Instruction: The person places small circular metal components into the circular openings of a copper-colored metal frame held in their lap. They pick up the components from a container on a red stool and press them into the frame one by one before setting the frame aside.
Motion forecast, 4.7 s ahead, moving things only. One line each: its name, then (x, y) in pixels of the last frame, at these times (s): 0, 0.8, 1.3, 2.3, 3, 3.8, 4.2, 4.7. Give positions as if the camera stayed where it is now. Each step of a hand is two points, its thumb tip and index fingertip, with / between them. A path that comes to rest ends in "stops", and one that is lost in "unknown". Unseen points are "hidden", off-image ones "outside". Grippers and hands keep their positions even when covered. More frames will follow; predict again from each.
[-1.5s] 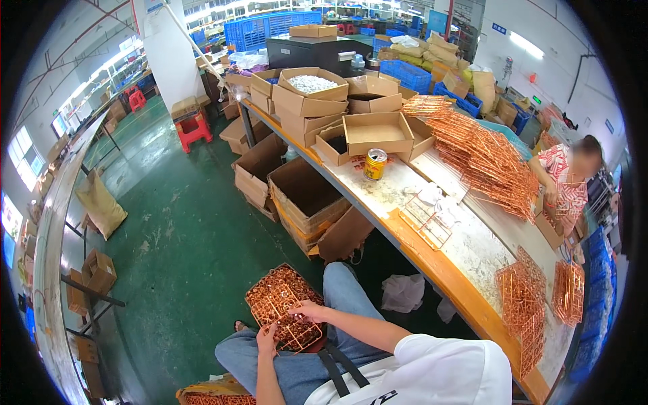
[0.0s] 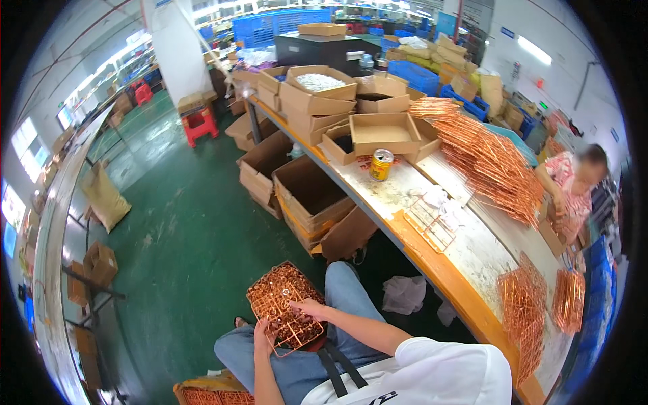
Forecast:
copper wire grid frame: (291, 328) (301, 320) (306, 318) (314, 316) (317, 316) (295, 333) stops
left hand: (264, 319)/(267, 318) (274, 310)/(280, 314) (277, 309)/(277, 308) (292, 314)/(288, 315) (282, 310)/(285, 309) (270, 319)/(274, 325) (263, 318)/(271, 319) (274, 321)/(273, 320)
right hand: (291, 302)/(298, 310) (299, 291)/(309, 298) (301, 291)/(312, 298) (308, 301)/(313, 300) (301, 299)/(302, 300) (295, 312)/(298, 314) (294, 305)/(292, 309) (297, 311)/(300, 314)

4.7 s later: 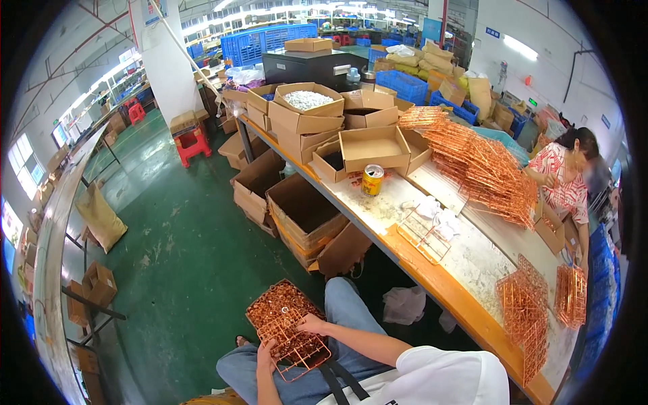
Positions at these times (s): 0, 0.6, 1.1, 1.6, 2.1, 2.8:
copper wire grid frame: (296, 349) (296, 346) (297, 348) (299, 338) stops
left hand: (274, 340)/(273, 339) (279, 339)/(278, 341) (281, 338)/(279, 338) (283, 332)/(283, 331) stops
right hand: (296, 328)/(299, 331) (298, 328)/(299, 329) (300, 329)/(301, 331) (304, 320)/(305, 322) stops

